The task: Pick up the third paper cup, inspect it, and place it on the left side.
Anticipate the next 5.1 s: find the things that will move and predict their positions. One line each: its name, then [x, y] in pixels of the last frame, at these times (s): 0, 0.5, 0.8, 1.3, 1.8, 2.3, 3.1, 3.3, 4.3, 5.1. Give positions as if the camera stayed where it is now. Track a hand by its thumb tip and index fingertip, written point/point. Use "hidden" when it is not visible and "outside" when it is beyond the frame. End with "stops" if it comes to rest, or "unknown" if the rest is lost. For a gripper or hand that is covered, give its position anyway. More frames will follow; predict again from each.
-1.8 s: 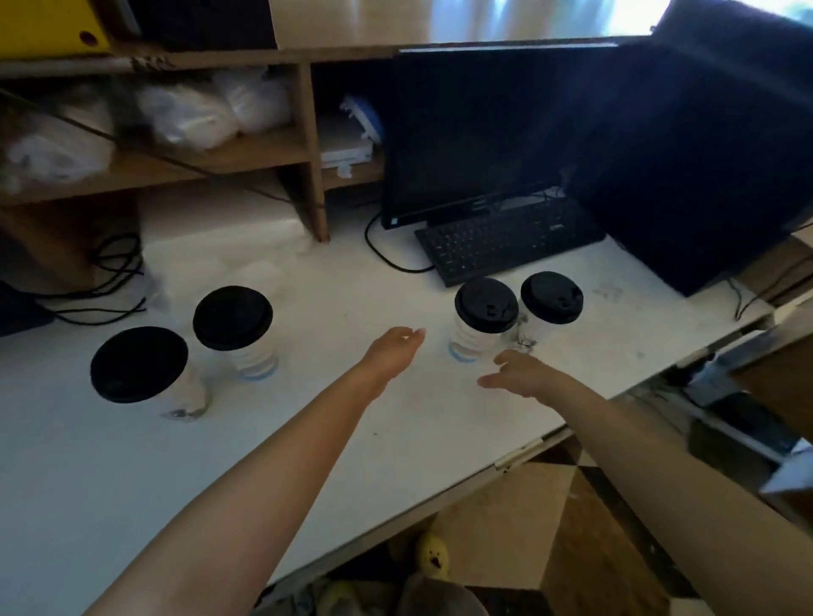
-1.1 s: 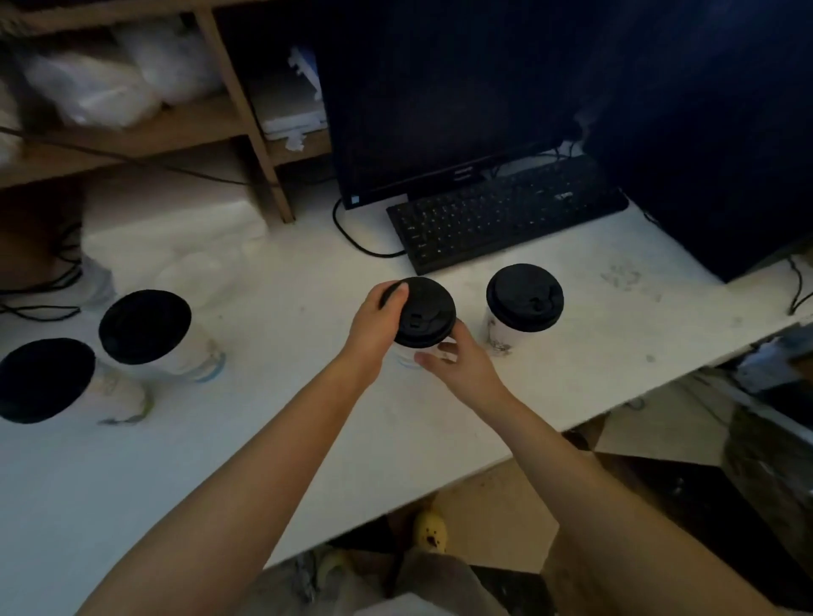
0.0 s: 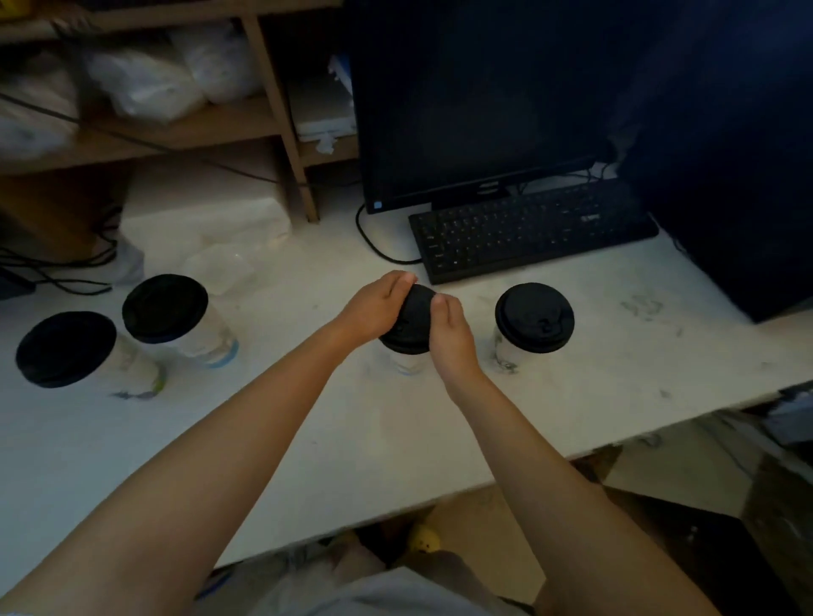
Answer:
white paper cup with black lid: [409, 330] [411, 331] [414, 332] [400, 335] [393, 346] [389, 344] [389, 336] [395, 334] [382, 273] [330, 145]
left hand: [409, 273]/[416, 279] [416, 260]/[412, 266] [405, 270]/[404, 286] [419, 276]/[418, 268] [433, 290]/[428, 279] [429, 294]/[423, 276] [426, 288]/[419, 294] [431, 288]/[417, 278] [424, 218]/[423, 213] [289, 111]/[283, 89]
right hand: [439, 295]/[427, 296] [437, 297]/[439, 297] [427, 285]/[412, 299] [428, 302]/[419, 297] [397, 383]/[408, 336] [372, 372]/[389, 326] [375, 371]/[397, 322] [365, 361]/[401, 323] [360, 314]/[389, 268] [344, 184]/[371, 68]

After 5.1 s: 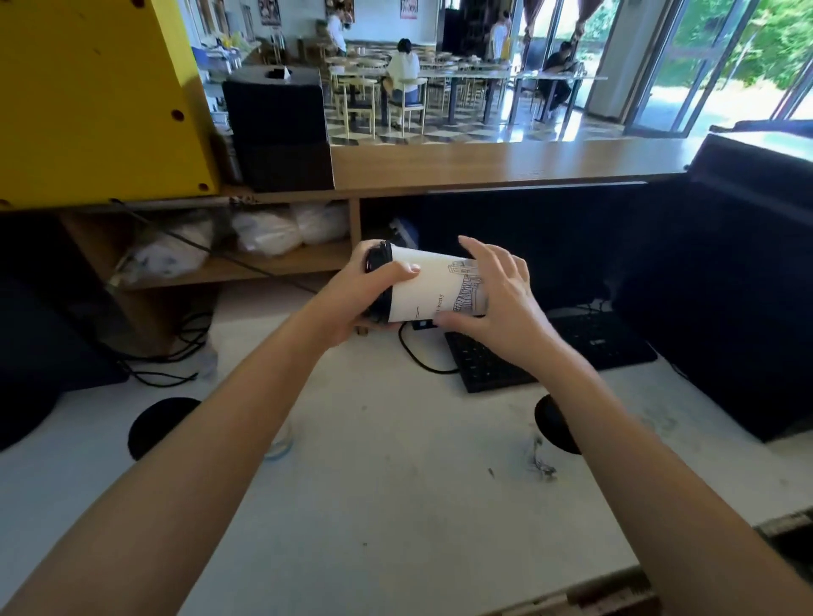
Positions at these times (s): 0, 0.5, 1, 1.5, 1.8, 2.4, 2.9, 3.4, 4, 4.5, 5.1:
white paper cup with black lid: [428, 285] [433, 277] [417, 295] [426, 292] [427, 300] [427, 283] [436, 286] [457, 223] [441, 204] [435, 198] [442, 197]
left hand: [416, 266]/[402, 250] [415, 302]/[391, 233] [365, 251]/[403, 274] [411, 306]/[396, 237] [401, 305]/[376, 225] [407, 275]/[390, 251] [427, 321]/[407, 239] [446, 269]/[422, 222] [453, 266]/[422, 227] [432, 249]/[415, 267] [416, 189]/[424, 194]
right hand: [439, 310]/[460, 242] [470, 236]/[454, 282] [457, 319]/[462, 263] [478, 266]/[443, 302] [461, 280]/[457, 287] [474, 258]/[468, 262] [481, 270]/[460, 277] [480, 176]/[484, 183] [419, 162]/[453, 150] [433, 152]/[467, 146] [481, 216]/[475, 208]

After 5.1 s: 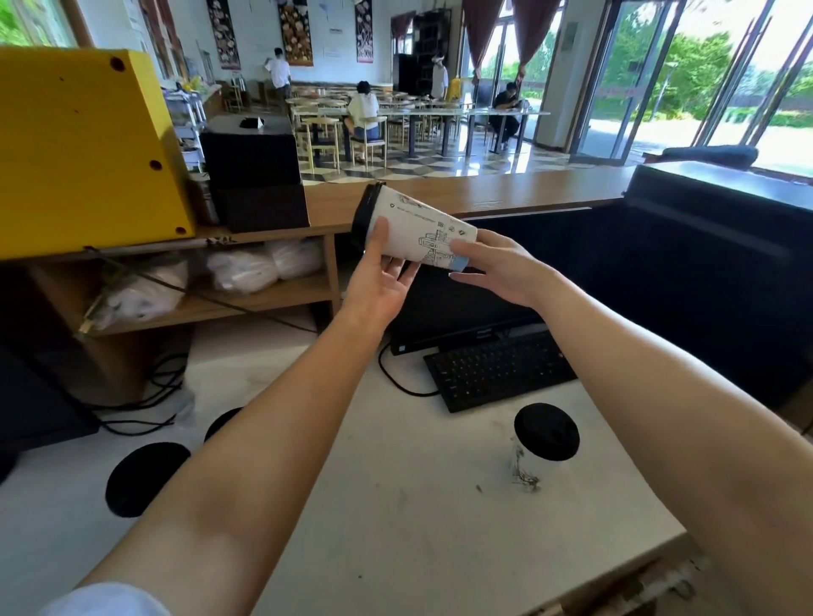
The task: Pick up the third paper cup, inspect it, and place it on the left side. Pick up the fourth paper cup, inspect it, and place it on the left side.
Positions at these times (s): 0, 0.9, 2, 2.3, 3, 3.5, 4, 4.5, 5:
white paper cup with black lid: [414, 230] [382, 253] [314, 424] stops
white paper cup with black lid: [542, 445] [542, 445] [542, 445] [542, 445] [542, 445] [542, 445] [538, 437] [466, 462] [440, 481]
left hand: [390, 224]/[397, 228] [389, 245]/[384, 226] [327, 435]/[294, 412] [328, 435]/[294, 418] [406, 450]/[396, 454] [526, 465]/[496, 418] [528, 458]/[527, 413] [459, 488]/[455, 433] [396, 441]/[403, 428]
right hand: [450, 246]/[444, 238] [387, 266]/[390, 234] [327, 449]/[317, 402] [325, 448]/[320, 404] [425, 470]/[427, 449] [545, 484]/[566, 448] [529, 464]/[543, 423] [458, 496]/[474, 441] [476, 493]/[467, 457]

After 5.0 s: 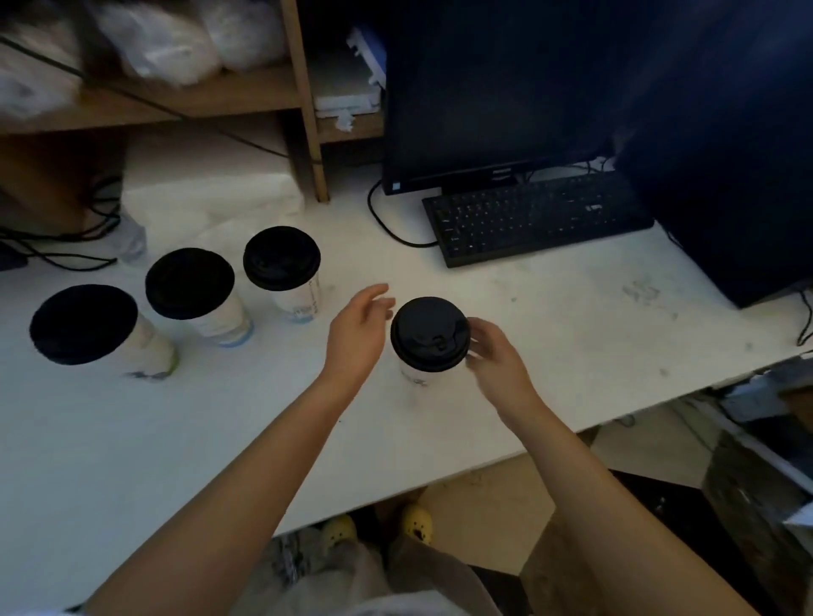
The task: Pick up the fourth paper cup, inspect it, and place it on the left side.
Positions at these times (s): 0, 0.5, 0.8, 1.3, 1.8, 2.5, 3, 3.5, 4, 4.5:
white paper cup with black lid: [428, 342] [435, 341] [436, 341] [417, 341] [421, 346] [420, 348] [418, 360] [411, 360] [414, 353] [412, 350]
left hand: [380, 299]/[389, 284] [424, 292]/[428, 298] [426, 293]/[429, 300] [433, 268]/[419, 292] [430, 288]/[426, 294] [458, 296]/[464, 282] [468, 312]/[468, 285] [459, 315]/[473, 295] [463, 323]/[448, 297] [460, 305]/[452, 284]
right hand: [466, 356]/[461, 319] [443, 294]/[428, 307] [445, 293]/[427, 303] [458, 316]/[444, 315] [447, 292]/[429, 299] [463, 317]/[443, 313] [458, 331]/[434, 327] [385, 391]/[409, 338] [375, 367]/[409, 334] [376, 374]/[414, 340]

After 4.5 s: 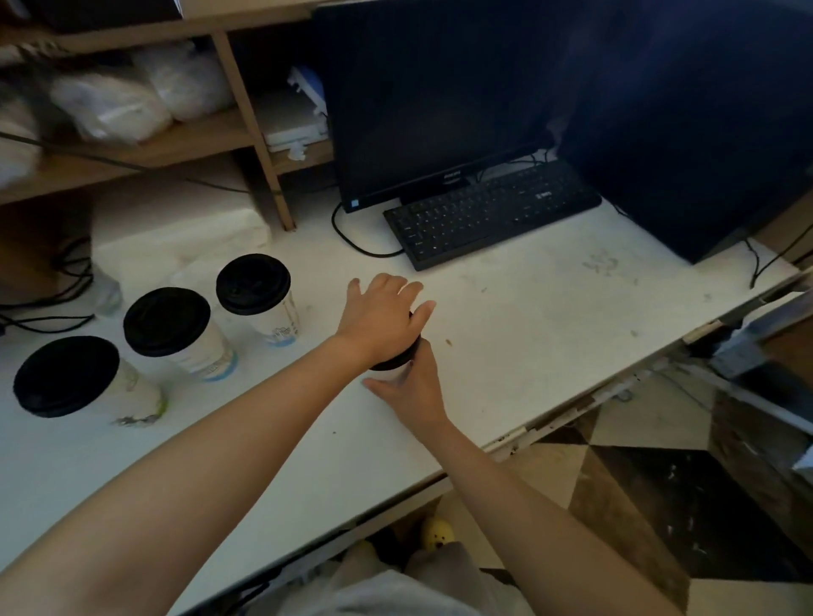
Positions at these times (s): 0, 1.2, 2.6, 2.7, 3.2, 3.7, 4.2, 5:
white paper cup with black lid: [393, 352] [402, 163] [378, 82] [375, 86] [378, 73] [384, 83] [386, 69] outside
left hand: [427, 299]/[419, 282] [405, 48]/[391, 12] [301, 5]/[346, 50] [323, 51]/[334, 52] [362, 122]/outside [329, 73]/[318, 37] [369, 129]/[314, 5] [378, 45]/outside
right hand: [362, 380]/[393, 342] [404, 223]/[435, 148] [436, 44]/outside [429, 62]/outside [450, 19]/[414, 59] [443, 49]/outside [435, 39]/[411, 52] outside

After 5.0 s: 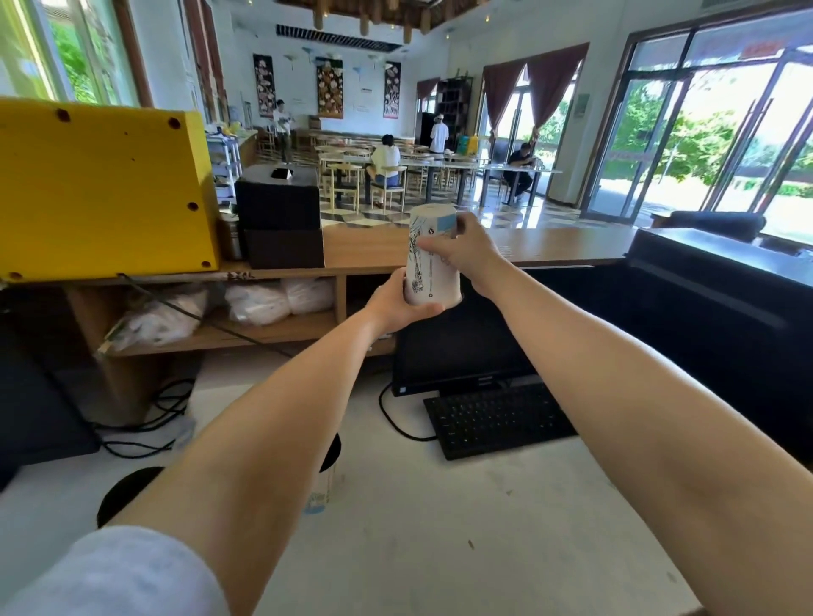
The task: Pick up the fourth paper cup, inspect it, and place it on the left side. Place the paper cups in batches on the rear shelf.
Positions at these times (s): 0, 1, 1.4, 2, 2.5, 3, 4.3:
white paper cup with black lid: [325, 470] [325, 470] [325, 470] [325, 470] [310, 457] [370, 311] [424, 217]
white paper cup with black lid: [433, 258] [431, 255] [416, 252] [319, 298] [275, 337] [294, 273] [360, 217]
left hand: [444, 307]/[419, 270] [416, 241]/[430, 253] [436, 255]/[401, 232] [339, 311]/[305, 279] [296, 352]/[266, 320] [315, 281]/[287, 251] [376, 217]/[349, 202]
right hand: [415, 241]/[442, 221] [448, 271]/[468, 241] [404, 302]/[426, 272] [348, 465]/[347, 414] [303, 492]/[318, 442] [365, 325]/[387, 301] [411, 222]/[427, 213]

